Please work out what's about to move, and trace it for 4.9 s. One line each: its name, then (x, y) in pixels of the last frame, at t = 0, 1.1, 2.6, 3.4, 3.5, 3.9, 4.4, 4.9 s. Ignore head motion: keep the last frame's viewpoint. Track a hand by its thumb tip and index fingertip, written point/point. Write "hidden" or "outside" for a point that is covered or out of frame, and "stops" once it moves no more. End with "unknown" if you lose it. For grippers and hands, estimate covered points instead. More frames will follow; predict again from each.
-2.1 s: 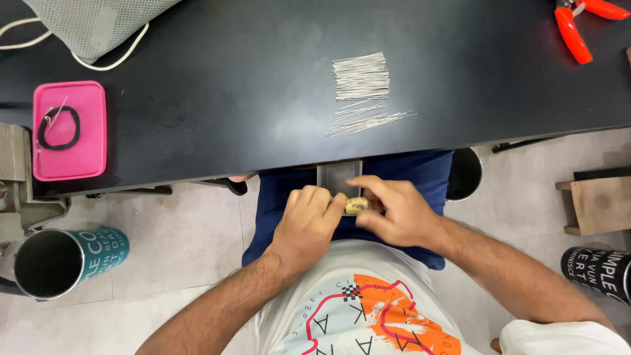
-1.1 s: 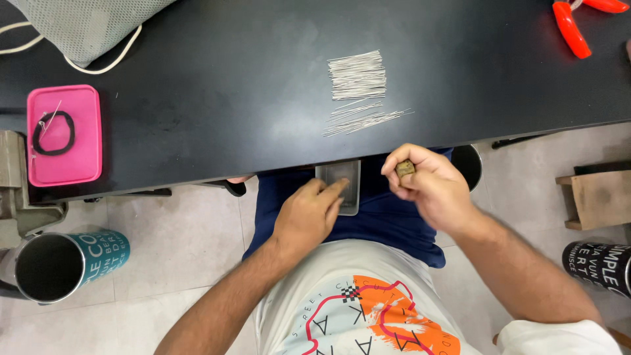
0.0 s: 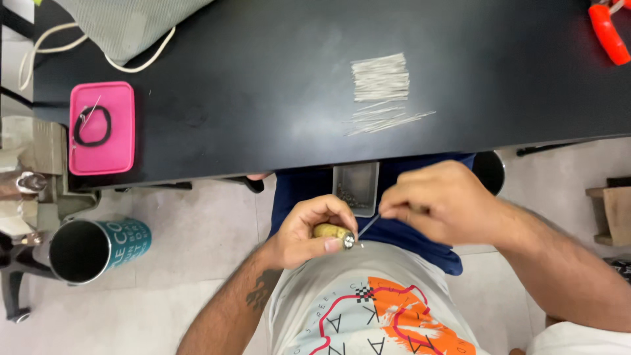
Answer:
wooden-handled tool with metal pin: (333, 234) (331, 217) hidden hidden hidden hidden (356, 215) (348, 198)
short wooden winding handle: (418, 208) (391, 211) (377, 217) (371, 205) (376, 212) (373, 205) (389, 194) (416, 126)
thin metal wire: (369, 226) (360, 203) hidden (360, 219) hidden hidden hidden hidden
left hand: (340, 237)/(349, 220) (349, 227)/(351, 209) (357, 215)/(373, 190) (348, 205)/(358, 199) (350, 205)/(365, 184) (350, 204)/(362, 194) (367, 216)/(359, 196) (356, 201)/(354, 168)
right hand: (381, 205)/(382, 206) (381, 224)/(386, 211) (380, 200)/(386, 227) (374, 210)/(377, 196) (377, 198)/(384, 223) (372, 212)/(373, 195) (385, 199)/(377, 181) (397, 131)/(394, 114)

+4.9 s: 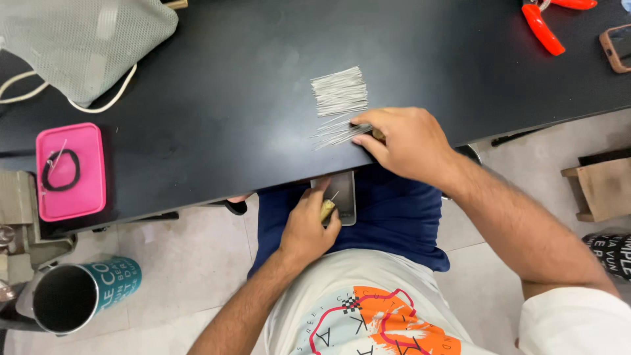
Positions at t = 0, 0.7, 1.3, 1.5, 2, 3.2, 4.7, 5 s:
wooden-handled tool with metal pin: (326, 209) (313, 239) (307, 240) (316, 251) (318, 258) (321, 241) hidden hidden
short wooden winding handle: (378, 133) (381, 187) (377, 227) hidden hidden (353, 238) (354, 226) (344, 219)
thin metal wire: hidden (340, 199) (332, 225) (358, 225) (352, 237) hidden hidden (334, 232)
left hand: (335, 211)/(329, 179) (331, 248)/(327, 211) (334, 253)/(323, 213) (322, 254)/(330, 224) (326, 268)/(338, 245) (335, 243)/(338, 227) (326, 226)/(343, 205) (319, 219)/(330, 209)
right hand: (361, 139)/(356, 124) (346, 193)/(347, 190) (344, 223)/(343, 223) (360, 221)/(350, 221) (350, 241)/(345, 251) (369, 241)/(363, 243) (352, 212)/(368, 240) (347, 230)/(346, 210)

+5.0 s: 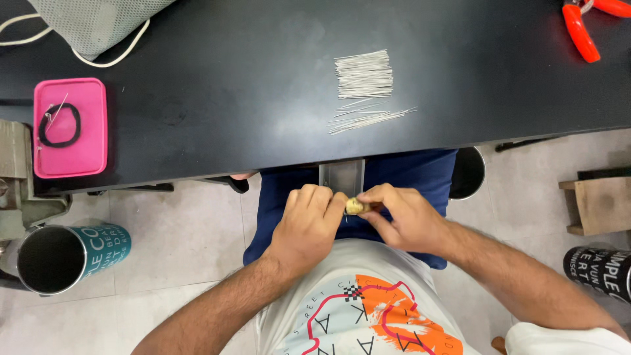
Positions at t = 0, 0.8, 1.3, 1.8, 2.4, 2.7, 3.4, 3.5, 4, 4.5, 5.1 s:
wooden-handled tool with metal pin: hidden (340, 212) (335, 207) (331, 204) (331, 236) (329, 234) (321, 213) (323, 214) (334, 223) hidden hidden
short wooden winding handle: (357, 206) (358, 206) (418, 165) (400, 115) hidden hidden (385, 206) (381, 206) (359, 227) (370, 221) (363, 208)
thin metal wire: hidden hidden hidden hidden (372, 213) (362, 209) (343, 199) (346, 199) (348, 200) (350, 201) hidden
left hand: (333, 203)/(344, 194) (339, 211)/(352, 184) (346, 193)/(346, 182) (342, 207)/(345, 189) (341, 248)/(350, 226) (342, 245)/(347, 226) (338, 216)/(336, 199) (339, 216)/(338, 199) (350, 231)/(350, 212) (345, 226)/(355, 222) (342, 210)/(349, 200)
right hand: (358, 218)/(360, 197) (356, 203)/(361, 213) (418, 171)/(399, 154) (384, 113)/(382, 112) (374, 224)/(358, 228) (367, 226)/(356, 224) (374, 217)/(376, 203) (379, 218)/(383, 203) (376, 235)/(368, 237) (370, 187)/(384, 244) (360, 222)/(358, 202)

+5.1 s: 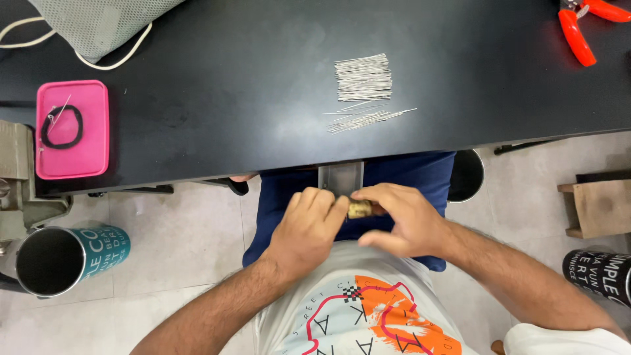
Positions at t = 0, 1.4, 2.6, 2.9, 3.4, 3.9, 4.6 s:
wooden-handled tool with metal pin: hidden (336, 212) (326, 213) (325, 222) (332, 220) (328, 240) (321, 231)
short wooden winding handle: (361, 209) (358, 204) (400, 130) (405, 178) (392, 205) (393, 208) (396, 214)
thin metal wire: hidden hidden hidden (373, 196) (353, 198) (366, 218) hidden
left hand: (340, 210)/(347, 201) (339, 208)/(345, 180) (339, 216)/(340, 187) (364, 224)/(358, 196) (361, 215)/(358, 209) (337, 248)/(345, 228) (340, 244)/(344, 227)
right hand: (358, 222)/(356, 203) (355, 203)/(358, 212) (375, 129)/(377, 126) (372, 182)/(372, 178) (361, 203)/(359, 203) (368, 227)/(365, 237) (364, 226)/(357, 206)

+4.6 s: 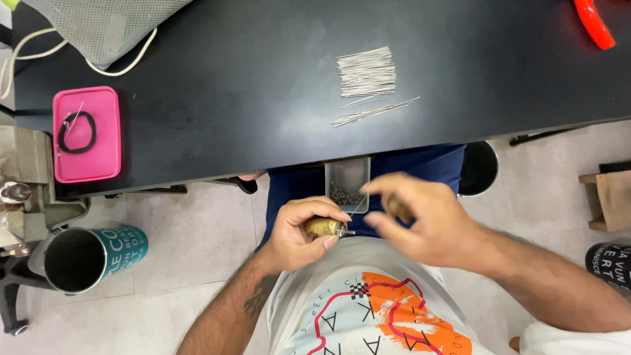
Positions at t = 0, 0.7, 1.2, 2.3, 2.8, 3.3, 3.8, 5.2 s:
wooden-handled tool with metal pin: (324, 228) (328, 216) (343, 221) hidden hidden hidden (348, 211) (328, 240)
short wooden winding handle: (398, 209) (375, 207) (372, 224) (363, 205) (361, 202) (361, 208) (386, 181) hidden
left hand: (343, 240)/(347, 224) (344, 221)/(344, 204) (353, 228)/(353, 207) (344, 204)/(352, 191) (339, 201)/(349, 190) (338, 198)/(353, 182) (357, 211)/(352, 196) (338, 253)/(351, 231)
right hand: (366, 222)/(359, 202) (377, 216)/(386, 197) (366, 239)/(378, 218) (366, 210)/(372, 198) (368, 203)/(367, 189) (361, 206)/(364, 193) (387, 185)/(377, 168) (375, 214)/(370, 218)

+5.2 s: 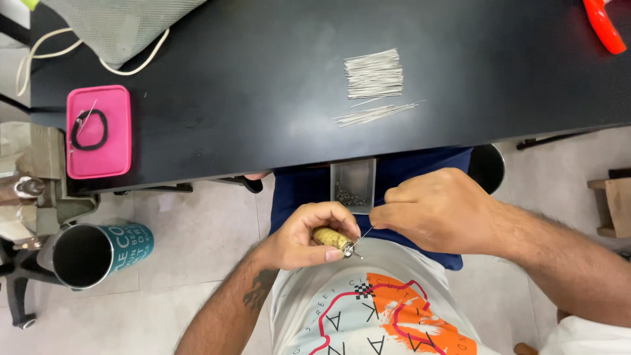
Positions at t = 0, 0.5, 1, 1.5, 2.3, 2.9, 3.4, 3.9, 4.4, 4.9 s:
wooden-handled tool with metal pin: (333, 240) (340, 240) (328, 213) (337, 217) hidden hidden hidden (348, 207) (352, 209) (345, 201)
short wooden winding handle: hidden hidden (386, 198) (370, 213) (365, 212) (365, 210) (370, 210) (372, 210) (400, 177) (403, 112)
thin metal wire: (365, 235) (371, 234) (354, 203) hidden hidden hidden hidden hidden hidden hidden
left hand: (343, 252)/(356, 231) (350, 252)/(361, 235) (344, 217)/(344, 202) (351, 222)/(353, 207) (342, 210)/(353, 202) (346, 205)/(355, 187) (346, 205)/(360, 178) (347, 206)/(369, 190) (360, 208)/(357, 196) (350, 204)/(352, 186)
right hand: (380, 214)/(375, 218) (378, 221)/(381, 226) (379, 206)/(374, 194) (382, 217)/(381, 209) (361, 234)/(369, 207) (369, 210)/(373, 197) (370, 201)/(377, 212) (371, 190)/(379, 222) (399, 181)/(389, 160) (384, 117)/(385, 105)

